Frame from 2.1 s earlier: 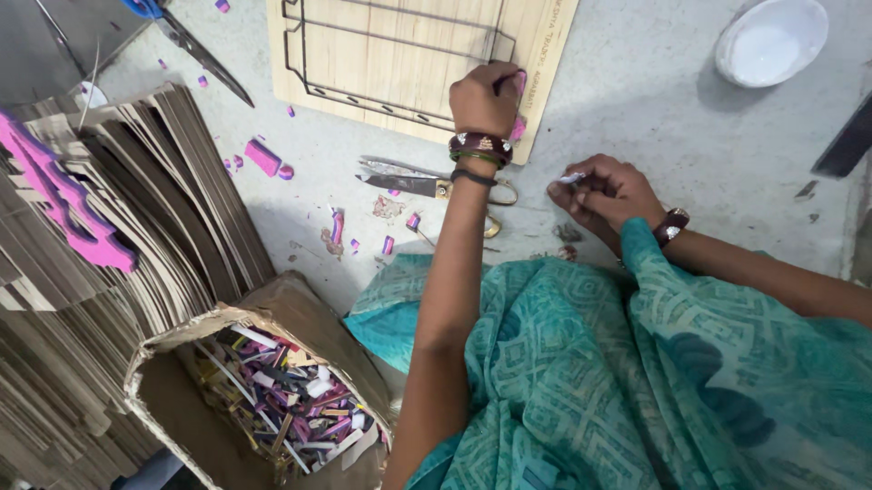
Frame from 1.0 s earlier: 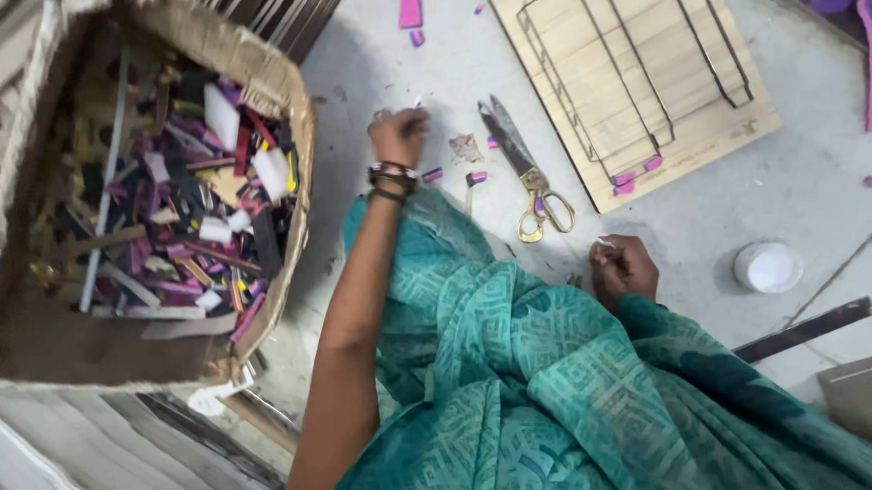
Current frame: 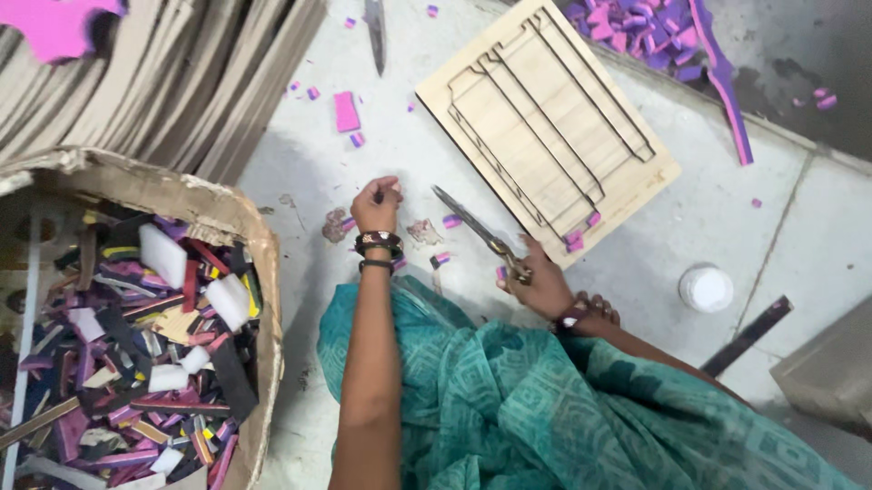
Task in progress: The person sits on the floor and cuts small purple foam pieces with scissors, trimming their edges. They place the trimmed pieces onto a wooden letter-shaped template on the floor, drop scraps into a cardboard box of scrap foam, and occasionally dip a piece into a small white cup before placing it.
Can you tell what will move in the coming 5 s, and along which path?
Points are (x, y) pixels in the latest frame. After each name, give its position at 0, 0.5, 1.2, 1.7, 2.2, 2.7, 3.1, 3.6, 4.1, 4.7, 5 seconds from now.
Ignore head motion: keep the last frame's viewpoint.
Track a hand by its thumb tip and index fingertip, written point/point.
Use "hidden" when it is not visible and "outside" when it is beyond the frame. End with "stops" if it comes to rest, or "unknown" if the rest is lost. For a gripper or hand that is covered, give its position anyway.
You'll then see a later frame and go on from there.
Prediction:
gold-handled scissors: (497, 248) (746, 222) (816, 295) (761, 310) stops
blue-handled scissors: (375, 27) (375, 27) outside outside (512, 272) (552, 315) (588, 281) (585, 297) (591, 298) (614, 298) (612, 297)
small pink and purple foam sliver: (399, 264) (399, 264) (399, 264) (399, 264) (399, 264) (399, 264) (399, 264) (381, 251) (401, 249) (433, 244) (454, 241)
left hand: (393, 185)/(395, 176) (366, 187)/(366, 179) (369, 34)/(325, 10) (327, 39)/(308, 33) (455, 270)/(469, 255) (511, 294)/(523, 281) (364, 195)/(368, 198) (378, 267)/(371, 257) (399, 250)/(396, 241) (403, 248)/(410, 241) (477, 284)/(479, 269)
right hand: (502, 284)/(516, 265) (696, 259)/(773, 248) (517, 342)/(523, 336) (523, 352)/(523, 326) (575, 268)/(570, 243) (573, 339)/(569, 285) (584, 332)/(616, 290) (568, 337)/(593, 305) (578, 343)/(601, 302) (589, 350)/(620, 315) (587, 349)/(622, 318)

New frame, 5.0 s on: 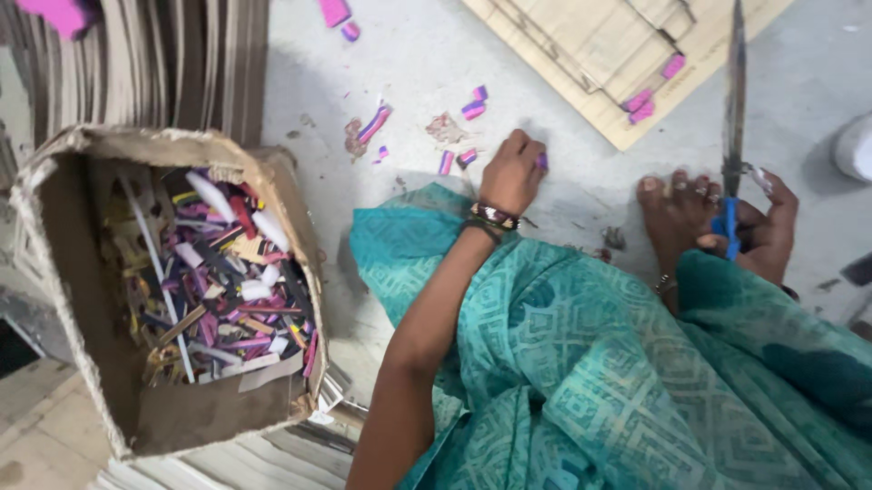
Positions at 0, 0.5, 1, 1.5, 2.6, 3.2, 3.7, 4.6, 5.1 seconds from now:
blue-handled scissors: (732, 166) (745, 162) (727, 154) (737, 178) (619, 160) (605, 170) (588, 179) (565, 176) (571, 166)
long pink and purple foam block: (334, 11) (334, 11) (334, 11) (334, 11) (521, 145) (532, 146) (541, 156) (513, 148) (515, 157)
left hand: (544, 169)/(544, 151) (474, 152)/(478, 136) (458, 131)/(452, 113) outside (537, 143)/(538, 134) (540, 153)/(542, 130) (543, 166)/(549, 149) (526, 148)/(528, 146) (529, 147)/(537, 142)
right hand: (693, 235)/(758, 190) (705, 236)/(768, 191) (698, 226)/(758, 175) (701, 249)/(773, 194) (637, 240)/(673, 130) (626, 239)/(647, 144) (597, 257)/(619, 157) (563, 229)/(588, 145) (585, 212)/(590, 155)

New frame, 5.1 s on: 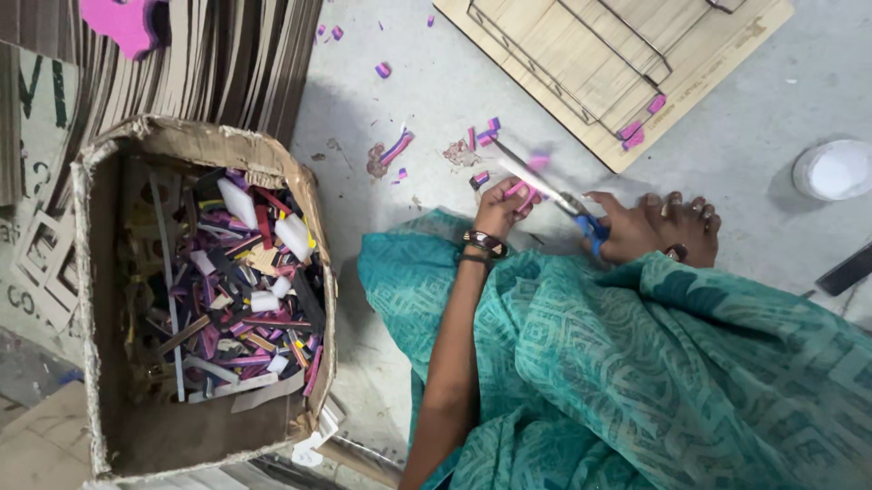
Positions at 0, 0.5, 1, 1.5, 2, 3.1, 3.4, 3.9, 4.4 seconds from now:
blue-handled scissors: (568, 203) (577, 205) (575, 204) (572, 205) (570, 204) (571, 175) (580, 192) stops
long pink and purple foam block: (519, 191) (510, 171) (526, 174) (535, 181) (526, 174) (519, 164) (523, 151) (538, 158) (544, 156)
left hand: (530, 185)/(536, 182) (512, 176)/(505, 164) (530, 186)/(529, 171) (536, 190)/(537, 186) (529, 187)/(527, 187) (521, 163)/(527, 137) (521, 159)/(512, 146) (535, 170)/(530, 157) (542, 166)/(536, 154)
right hand: (582, 243)/(584, 194) (585, 264)/(608, 188) (577, 266)/(602, 180) (574, 254)/(594, 182) (579, 248)/(599, 185) (576, 217)/(608, 155) (588, 247)/(610, 169) (579, 252)/(609, 169) (584, 238)/(601, 172)

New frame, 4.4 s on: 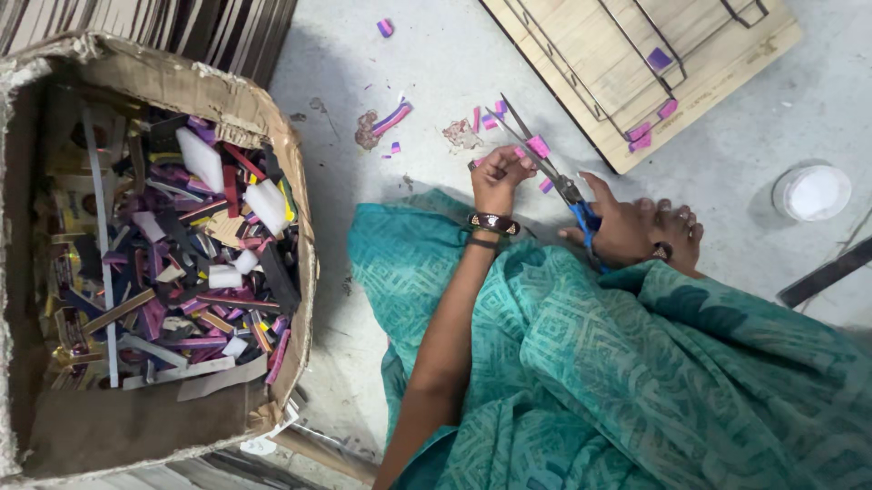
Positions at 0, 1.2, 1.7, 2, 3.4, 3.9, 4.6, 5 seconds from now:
blue-handled scissors: (567, 191) (553, 187) (542, 189) (544, 190) (562, 140) (579, 147) (598, 157) (597, 178)
long pink and purple foam block: (534, 148) (520, 156) (518, 165) (516, 161) (486, 115) (491, 106) (499, 94) (525, 115)
left hand: (527, 158)/(523, 145) (503, 155)/(520, 127) (506, 165)/(520, 136) (498, 155)/(515, 136) (503, 84)/(491, 65) unknown
right hand: (562, 235)/(586, 172) (562, 240)/(564, 192) (548, 240)/(557, 185) (551, 241)/(556, 196) (584, 210)/(601, 164) unknown

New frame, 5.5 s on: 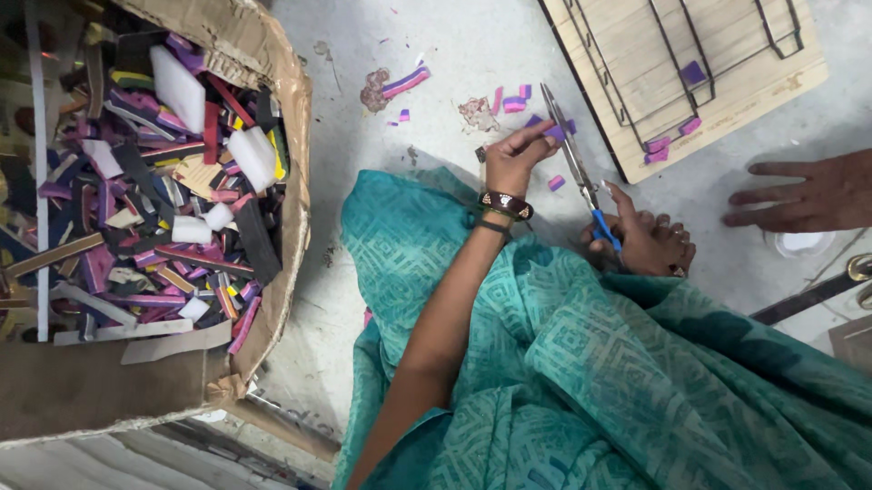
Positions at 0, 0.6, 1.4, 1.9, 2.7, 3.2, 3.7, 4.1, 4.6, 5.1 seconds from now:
blue-handled scissors: (587, 191) (584, 189) (566, 196) (556, 190) (551, 176) (653, 173) (651, 206) (627, 213) (609, 207) (736, 187)
long pink and purple foam block: (559, 131) (563, 134) (544, 141) (545, 147) (514, 138) (520, 126) (520, 126) (532, 110) (556, 122) (534, 119)
left hand: (548, 139)/(549, 122) (550, 145)/(553, 127) (531, 141)/(548, 108) (526, 149)/(547, 122) (495, 101)/(521, 88) (474, 92)/(490, 83) (484, 109)/(481, 106) (510, 123)/(508, 105) (530, 134)/(531, 118) (510, 115)/(516, 93)
right hand: (591, 246)/(612, 191) (583, 254)/(605, 187) (571, 245)/(576, 192) (556, 241)/(561, 197) (554, 215)/(564, 176) (627, 247)/(686, 172) (626, 264)/(678, 214) (606, 275)/(656, 210) (602, 276)/(640, 200) (689, 235)/(746, 214)

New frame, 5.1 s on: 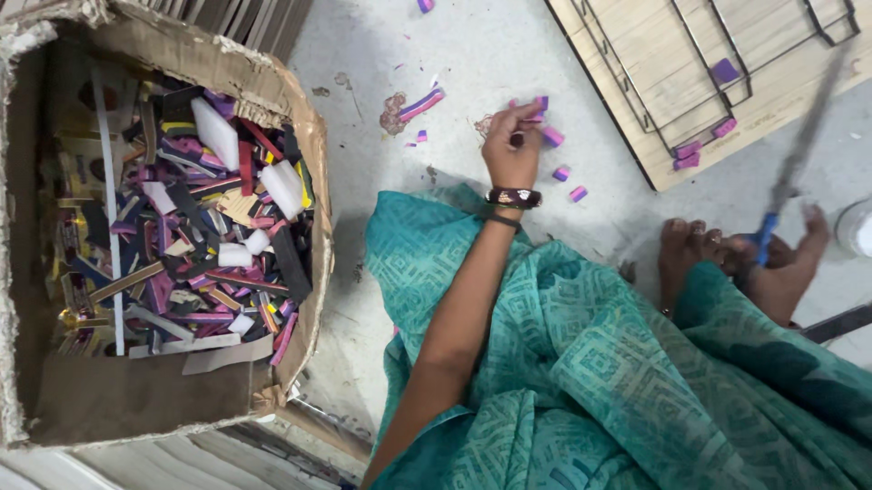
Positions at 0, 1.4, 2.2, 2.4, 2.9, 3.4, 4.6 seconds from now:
blue-handled scissors: (783, 191) (765, 182) (728, 220) (727, 218) (725, 197) (626, 203) (618, 214)
short pink and purple foam block: hidden hidden hidden outside (600, 83) (547, 162) (558, 187)
left hand: (531, 127)/(536, 106) (465, 105)/(469, 111) outside outside (578, 83)/(606, 74) (531, 162)/(549, 139) (542, 191)/(555, 186)
right hand: (731, 243)/(797, 219) (715, 228)/(800, 198) (689, 256)/(751, 237) (690, 253)/(750, 234) (691, 259)/(780, 200) (619, 267)/(678, 177) (624, 276)/(661, 184)

